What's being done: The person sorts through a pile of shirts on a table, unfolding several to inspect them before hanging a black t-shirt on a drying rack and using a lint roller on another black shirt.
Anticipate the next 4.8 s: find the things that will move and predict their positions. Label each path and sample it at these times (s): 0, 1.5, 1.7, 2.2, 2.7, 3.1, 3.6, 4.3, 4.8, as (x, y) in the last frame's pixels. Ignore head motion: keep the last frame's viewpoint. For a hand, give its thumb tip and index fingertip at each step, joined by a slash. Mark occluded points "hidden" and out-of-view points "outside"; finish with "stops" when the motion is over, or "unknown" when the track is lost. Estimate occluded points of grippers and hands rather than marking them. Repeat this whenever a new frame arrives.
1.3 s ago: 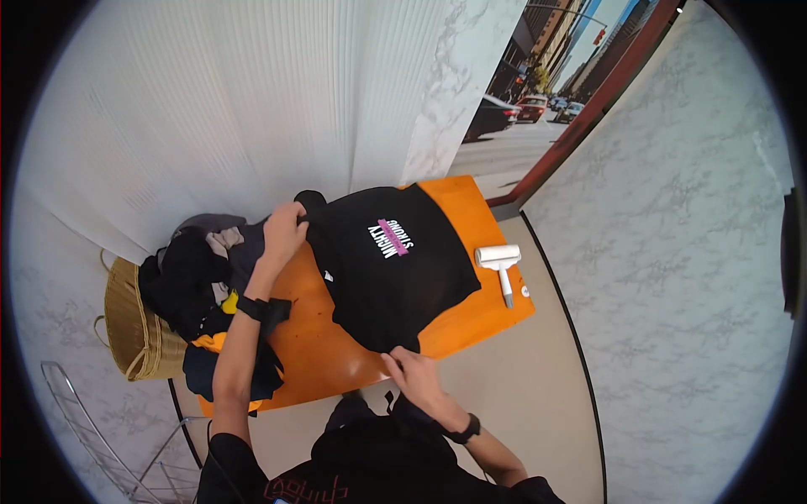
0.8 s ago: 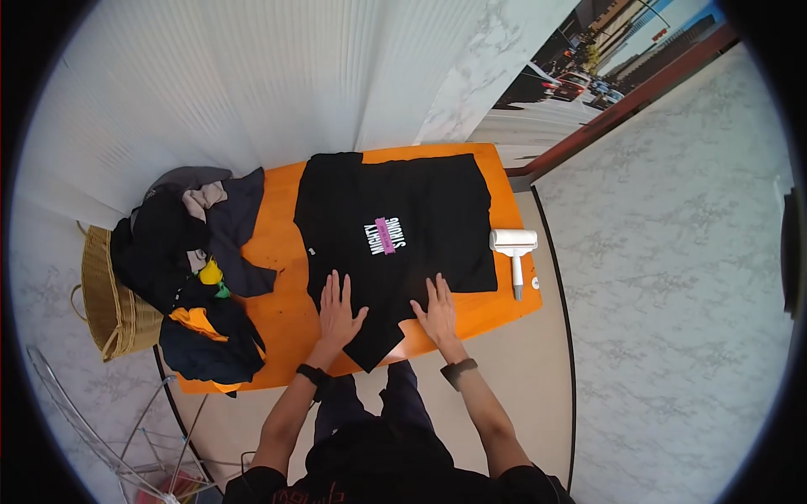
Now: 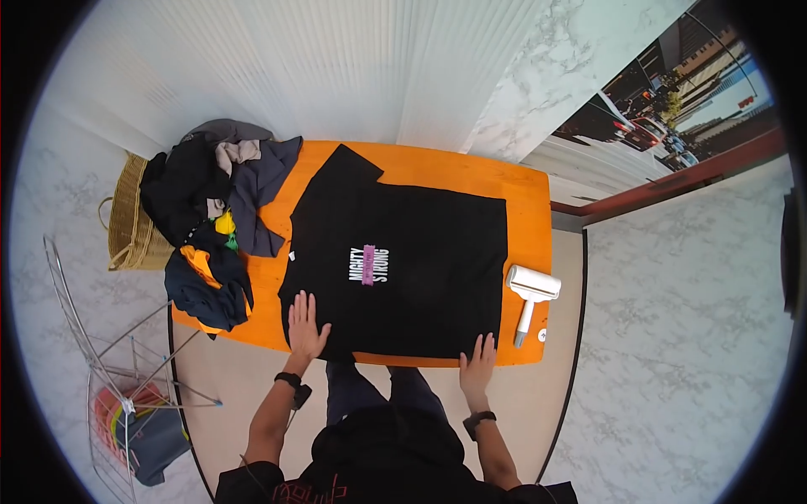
left hand: (328, 325)/(310, 295) (324, 309)/(297, 284) (317, 265)/(292, 239) (348, 198)/(338, 171) (351, 196)/(341, 171) (349, 198)/(340, 172) (360, 333)/(342, 303) (324, 334)/(294, 314) unknown
right hand: (462, 354)/(482, 335) (317, 184)/(323, 154) (340, 197)/(349, 162) (475, 208)/(498, 190) (457, 255)/(484, 233) (463, 316)/(490, 294) (515, 319)/(536, 313) (461, 335)/(480, 312) unknown

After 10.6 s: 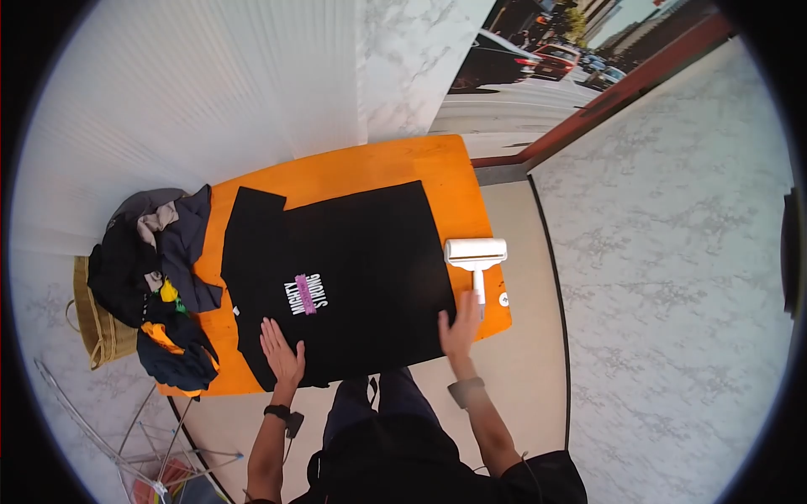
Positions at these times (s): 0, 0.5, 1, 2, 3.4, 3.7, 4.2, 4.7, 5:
white lint roller: (477, 260) (479, 252) (239, 233) (237, 218) (343, 304) (318, 273) (275, 250) (222, 258) (245, 247)
left hand: (298, 340)/(271, 319) (287, 305)/(258, 287) (261, 284)/(229, 268) (264, 290)/(226, 270) (257, 301)/(229, 278) (296, 320)/(265, 297) (314, 318)/(287, 296) stops
right hand: (443, 312)/(465, 293) (469, 276)/(480, 276) (239, 265)/(252, 251) (235, 244)/(245, 237) (356, 328)/(370, 329) (339, 287)/(361, 286) (288, 249)/(310, 240) (234, 254)/(252, 243) (260, 244)/(278, 233)

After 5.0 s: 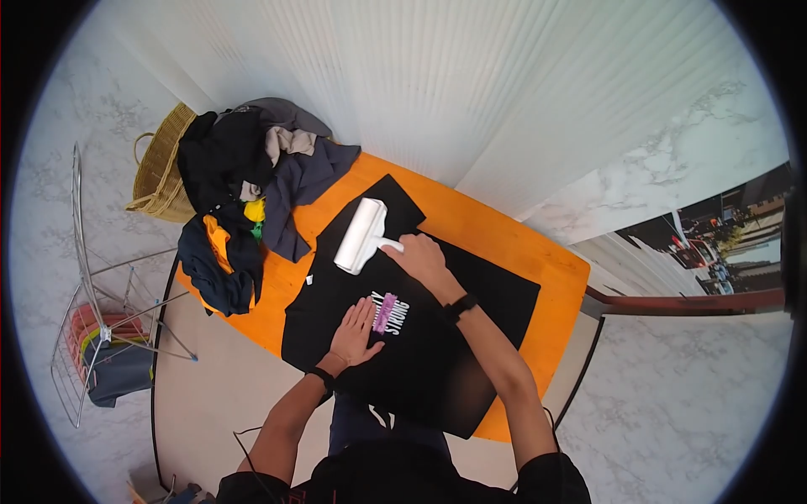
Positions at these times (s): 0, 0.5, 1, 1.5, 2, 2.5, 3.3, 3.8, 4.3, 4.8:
white lint roller: (366, 238) (461, 275) (475, 283) (454, 273) (526, 309) (526, 315) (380, 278) (310, 250) (431, 318) (524, 358)
right hand: (384, 248)/(404, 249) (481, 287)/(495, 292) (495, 298)/(505, 300) (474, 287)/(486, 293) (541, 322)/(553, 332) (541, 335)/(552, 343) (406, 295)/(416, 291) (334, 263)/(348, 260) (457, 332)/(467, 328) (543, 372)/(553, 372)

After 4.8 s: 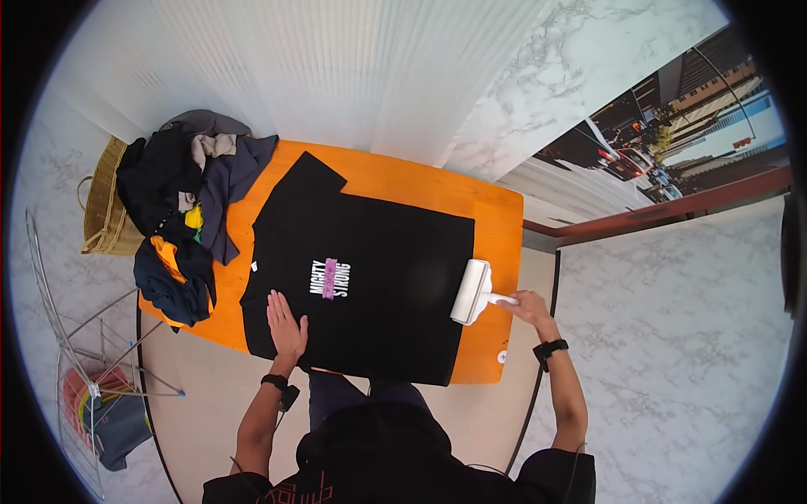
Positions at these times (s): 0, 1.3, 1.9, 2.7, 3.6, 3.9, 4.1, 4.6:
black t-shirt with MIGHTY STRONG print: (359, 283) (359, 283) (359, 283) (359, 281) (357, 266) stops
white lint roller: (477, 294) (286, 301) (449, 337) (427, 266) (419, 232) (373, 312) (334, 310) (246, 301)
left hand: (303, 316)/(279, 293) (280, 368)/(254, 343) (283, 368)/(261, 345) (320, 285)/(305, 259) (318, 262)/(298, 235) (320, 353)/(299, 329) (327, 373)/(307, 350) (328, 376)/(307, 353)
right hand: (499, 302)/(511, 301) (310, 309)/(326, 306) (475, 347)/(483, 346) (440, 298)/(450, 293) (432, 265)/(446, 267) (404, 324)/(418, 322) (362, 320)/(377, 319) (267, 306)/(285, 301)

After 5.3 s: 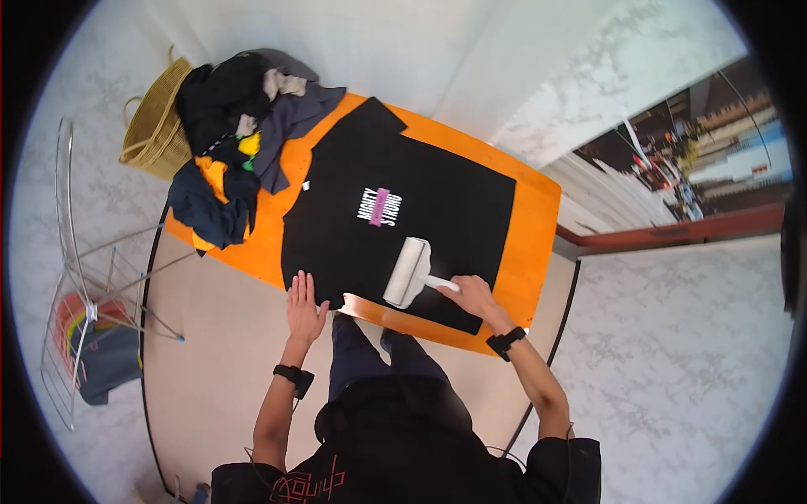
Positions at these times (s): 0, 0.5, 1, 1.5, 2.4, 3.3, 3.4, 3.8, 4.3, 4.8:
white lint roller: (412, 275) (503, 319) (404, 273) (298, 242) (508, 328) (336, 216) (323, 209) (316, 176) (337, 121) (328, 141)
left hand: (326, 302)/(308, 274) (324, 302)/(309, 274) (320, 305)/(300, 279) (317, 306)/(301, 281) (317, 309)/(304, 281) (299, 249)/(295, 216) (295, 250)/(293, 217) (290, 251)/(292, 220) unknown
right hand: (440, 288)/(452, 289) (524, 334)/(530, 336) (431, 287)/(441, 287) (321, 250)/(338, 249) (525, 345)/(531, 350) (335, 254)/(349, 249) (315, 245)/(331, 240) (302, 210)/(320, 207) (325, 149)/(338, 147) (319, 171)/(334, 167)

